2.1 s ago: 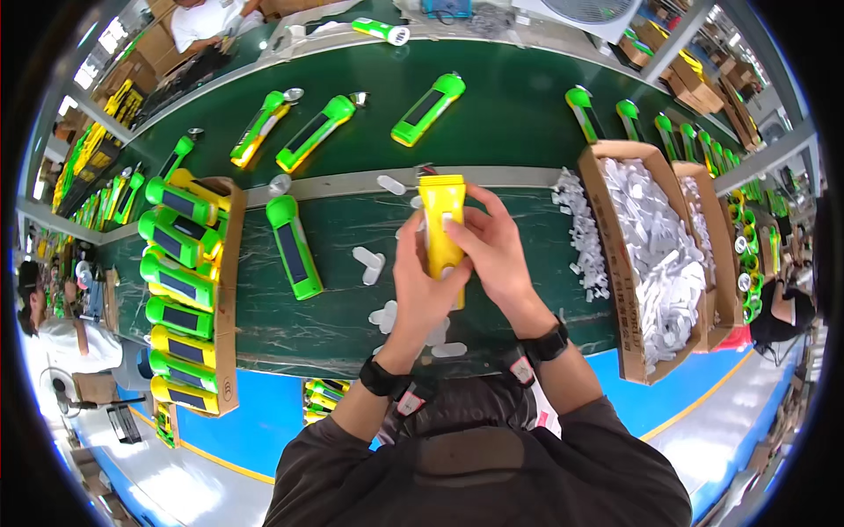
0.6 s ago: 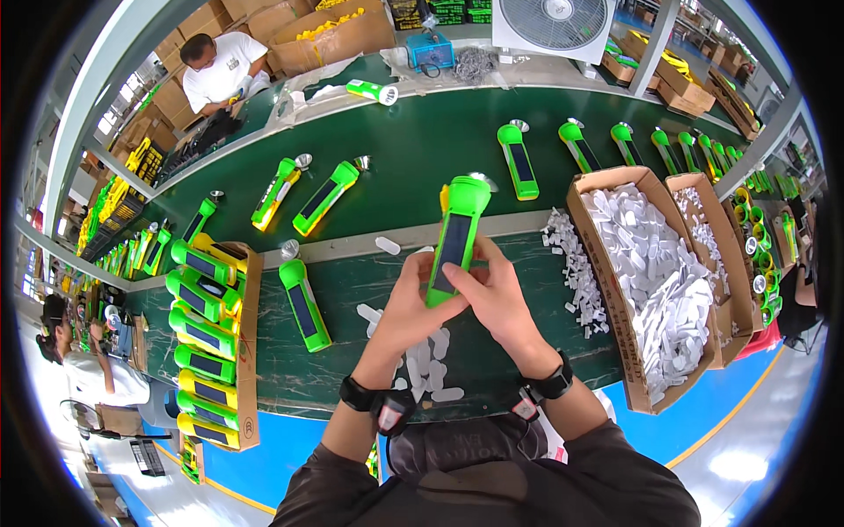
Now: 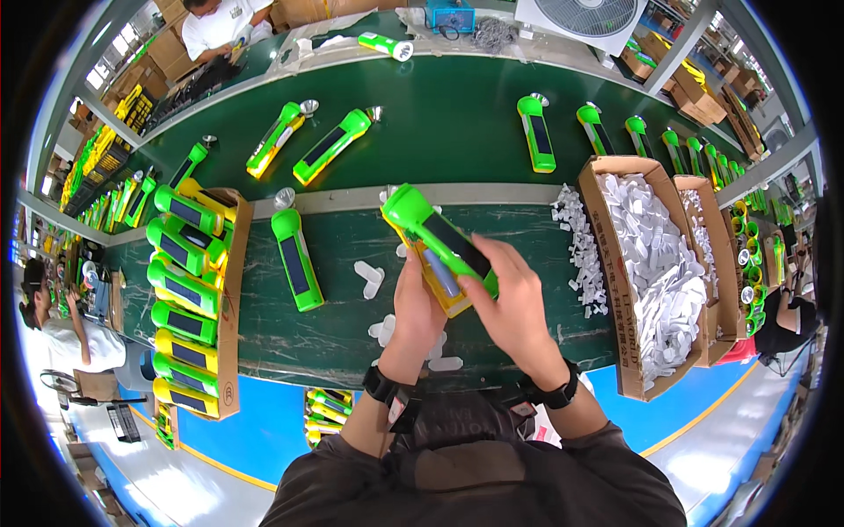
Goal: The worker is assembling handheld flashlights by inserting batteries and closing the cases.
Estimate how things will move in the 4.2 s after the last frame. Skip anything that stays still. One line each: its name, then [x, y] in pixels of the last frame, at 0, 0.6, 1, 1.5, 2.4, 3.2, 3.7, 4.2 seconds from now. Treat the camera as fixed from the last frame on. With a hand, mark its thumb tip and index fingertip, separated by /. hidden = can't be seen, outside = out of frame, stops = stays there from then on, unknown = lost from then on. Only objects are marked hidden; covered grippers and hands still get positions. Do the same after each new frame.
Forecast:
green and yellow flashlight: [437, 248] [435, 240] [397, 263] [121, 254] [123, 290] [140, 283] stops
green and yellow flashlight: [331, 145] [331, 145] [331, 145] [331, 145] [331, 145] [344, 138] [393, 157] [460, 206]
left hand: [409, 249]/[437, 227] [408, 245]/[440, 226] [421, 277]/[418, 265] [129, 275]/[122, 253] [108, 286]/[102, 274] [366, 151]/[339, 131] [411, 160]/[397, 163] [441, 202]/[466, 203]
right hand: [467, 278]/[477, 238] [460, 275]/[467, 243] [428, 325]/[431, 274] [526, 278]/[526, 250] [534, 285]/[534, 260] [534, 348]/[536, 318] [549, 346]/[558, 318] [462, 258]/[488, 217]

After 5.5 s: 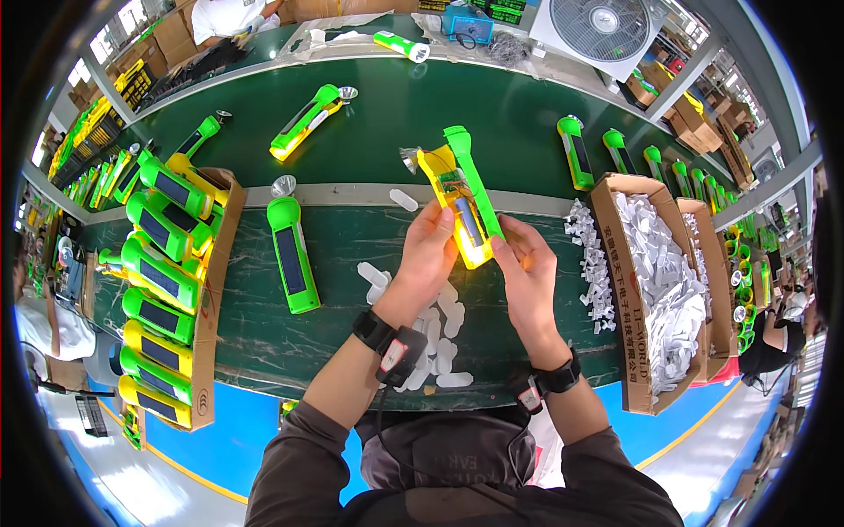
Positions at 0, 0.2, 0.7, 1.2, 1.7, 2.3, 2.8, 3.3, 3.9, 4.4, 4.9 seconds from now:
green and yellow flashlight: [460, 198] [456, 196] [453, 197] [446, 209] [423, 204] [422, 207] [423, 205] [425, 195] [422, 196] [432, 211] [434, 210]
white oval plastic piece: hidden hidden hidden hidden [447, 306] [470, 302] [501, 260] [419, 201] [423, 200] [421, 208] [409, 200]
left hand: [446, 206]/[464, 194] [442, 204]/[458, 193] [437, 202]/[454, 192] [449, 207]/[460, 197] [445, 207]/[443, 196] [440, 206]/[437, 196] [446, 208]/[439, 194] [464, 219]/[432, 196] [462, 219]/[437, 202] [451, 214]/[442, 198] [416, 199]/[448, 208]
right hand: [493, 238]/[497, 218] [492, 236]/[496, 216] [490, 236]/[489, 220] [475, 247]/[474, 226] [448, 321]/[455, 298] [465, 317]/[475, 298] [497, 267]/[492, 250] [426, 199]/[435, 195] [428, 198]/[442, 200] [469, 229]/[474, 199] [453, 267]/[464, 231]

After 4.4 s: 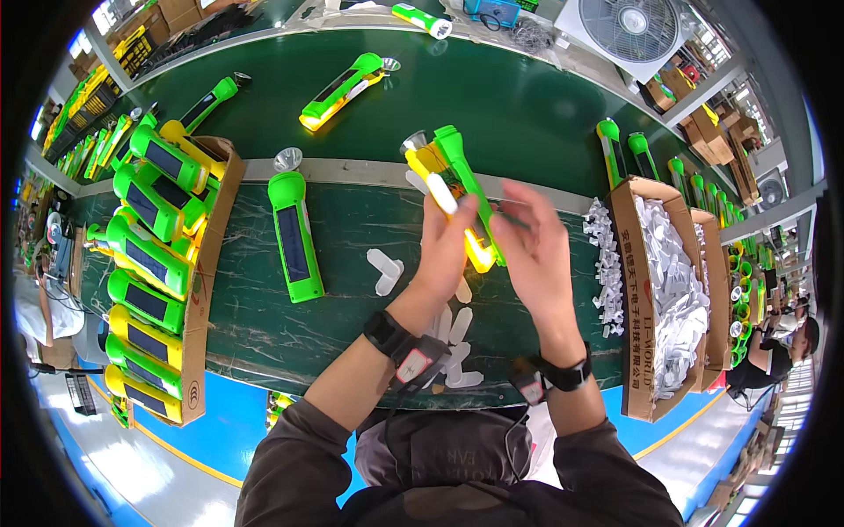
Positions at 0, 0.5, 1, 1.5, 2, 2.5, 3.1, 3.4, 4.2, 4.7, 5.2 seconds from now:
green and yellow flashlight: [458, 199] [494, 199] [485, 198] [509, 236] [486, 237] [493, 231] [519, 227] [524, 228] [575, 218] [576, 213] [563, 196]
white oval plastic piece: [442, 194] [429, 184] [429, 189] [446, 216] [437, 210] [442, 214] [460, 219] [460, 213] [484, 214] [498, 215] hidden
small white switch button: hidden hidden hidden hidden hidden hidden hidden hidden [593, 206] [540, 217] [497, 205]
left hand: [474, 202]/[464, 184] [438, 184]/[471, 196] [429, 182]/[467, 190] [401, 171]/[446, 184] [403, 168]/[444, 179] [402, 167]/[443, 183] [409, 175]/[454, 189] [417, 174]/[455, 187] [472, 209]/[491, 197] [487, 231]/[491, 196] [503, 246]/[472, 171]
right hand: [494, 222]/[502, 190] [473, 260]/[486, 222] [473, 260]/[487, 226] [467, 300]/[487, 266] [608, 477]/[492, 423] [688, 473]/[618, 497] [724, 418]/[701, 445] [696, 292]/[645, 276] [585, 236]/[588, 220] [541, 215]/[541, 211] [502, 202]/[500, 201]

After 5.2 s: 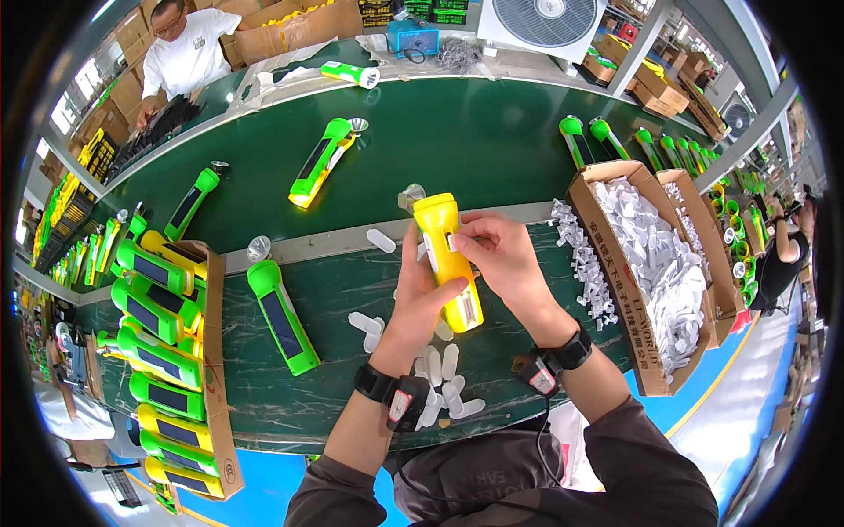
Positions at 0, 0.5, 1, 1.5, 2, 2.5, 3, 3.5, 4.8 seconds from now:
green and yellow flashlight: [448, 261] [446, 262] [450, 263] [426, 254] [451, 204] [508, 132] [519, 130] stops
green and yellow flashlight: [322, 162] [322, 162] [322, 162] [322, 162] [322, 162] [322, 162] [322, 155] [286, 132] [444, 242]
small white switch button: [452, 242] [445, 240] [446, 242] [413, 233] hidden hidden hidden hidden hidden
left hand: [466, 280]/[422, 217] [462, 281]/[432, 216] [463, 283]/[433, 217] [437, 264]/[415, 220] [424, 245]/[437, 224] [419, 250]/[440, 232] [402, 253]/[419, 238] [398, 250]/[416, 233] [375, 242]/[417, 214]
right hand: [456, 239]/[455, 237] [446, 236]/[447, 211] [448, 241]/[444, 224] [474, 291]/[453, 277] [497, 244]/[466, 215] [513, 166]/[519, 136] [344, 152]/[358, 160] [302, 140]/[304, 137] [454, 274]/[461, 240]

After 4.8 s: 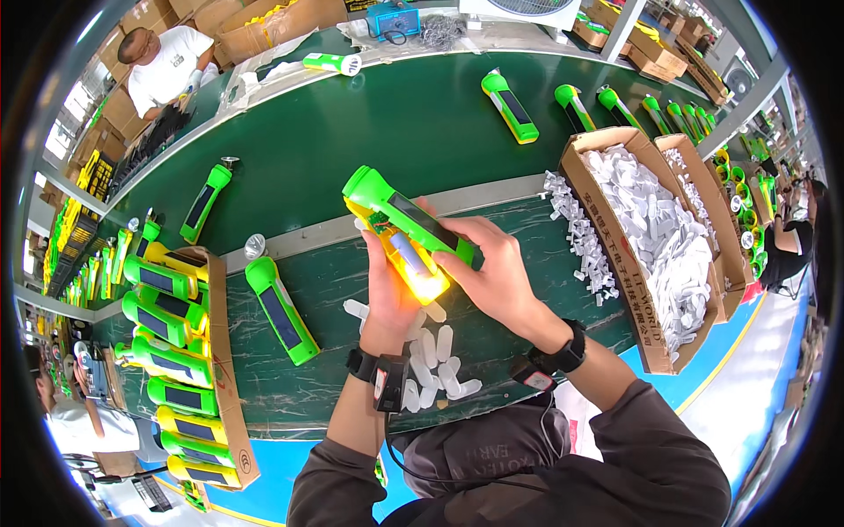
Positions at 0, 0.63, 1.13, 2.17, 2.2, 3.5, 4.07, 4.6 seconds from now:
green and yellow flashlight: [409, 233] [389, 236] [390, 242] [372, 245] [371, 245] [358, 247] [346, 242] [345, 235]
white oval plastic piece: hidden hidden hidden [422, 350] [421, 349] [379, 226] [375, 235] [380, 235]
left hand: [363, 231]/[403, 199] [362, 232]/[401, 200] [414, 237]/[415, 214] [397, 230]/[398, 216] [398, 230]/[398, 216] [423, 234]/[410, 210] [420, 232]/[405, 210] [422, 231]/[400, 208]
right hand: [442, 257]/[446, 223] [446, 260]/[442, 241] [448, 264]/[448, 246] [431, 360]/[432, 338] [431, 358]/[433, 337] [391, 229]/[402, 223] [389, 234]/[397, 229] [393, 237]/[402, 234]

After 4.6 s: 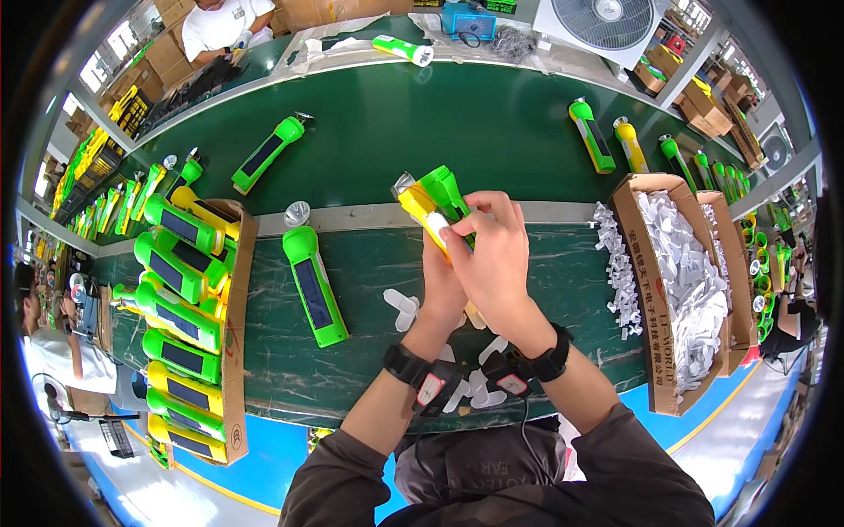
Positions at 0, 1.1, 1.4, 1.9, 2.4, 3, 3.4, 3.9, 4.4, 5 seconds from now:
green and yellow flashlight: [440, 220] [445, 235] [443, 234] [458, 253] [468, 254] [478, 240] [482, 235] [481, 228] [473, 231] [467, 228]
white oval plastic piece: [438, 229] [413, 219] [416, 222] hidden hidden [477, 220] [495, 216] hidden hidden hidden
small white switch button: hidden hidden hidden hidden hidden [590, 206] [533, 220] [484, 213] [471, 212] [465, 206]
left hand: [480, 234]/[461, 207] [410, 222]/[452, 223] [416, 222]/[445, 214] [421, 215]/[464, 207] [458, 227]/[480, 207] [492, 262]/[477, 212] [500, 263]/[486, 211] [505, 266]/[478, 201] [497, 264]/[473, 203] [493, 260]/[464, 204]
right hand: [451, 233]/[461, 233] [475, 289]/[484, 252] [471, 288]/[481, 252] [486, 304]/[495, 271] [490, 305]/[492, 281] [586, 215]/[596, 216] [535, 223]/[538, 214] [486, 212]/[491, 208] [477, 211]/[490, 183] [508, 184]/[517, 164]

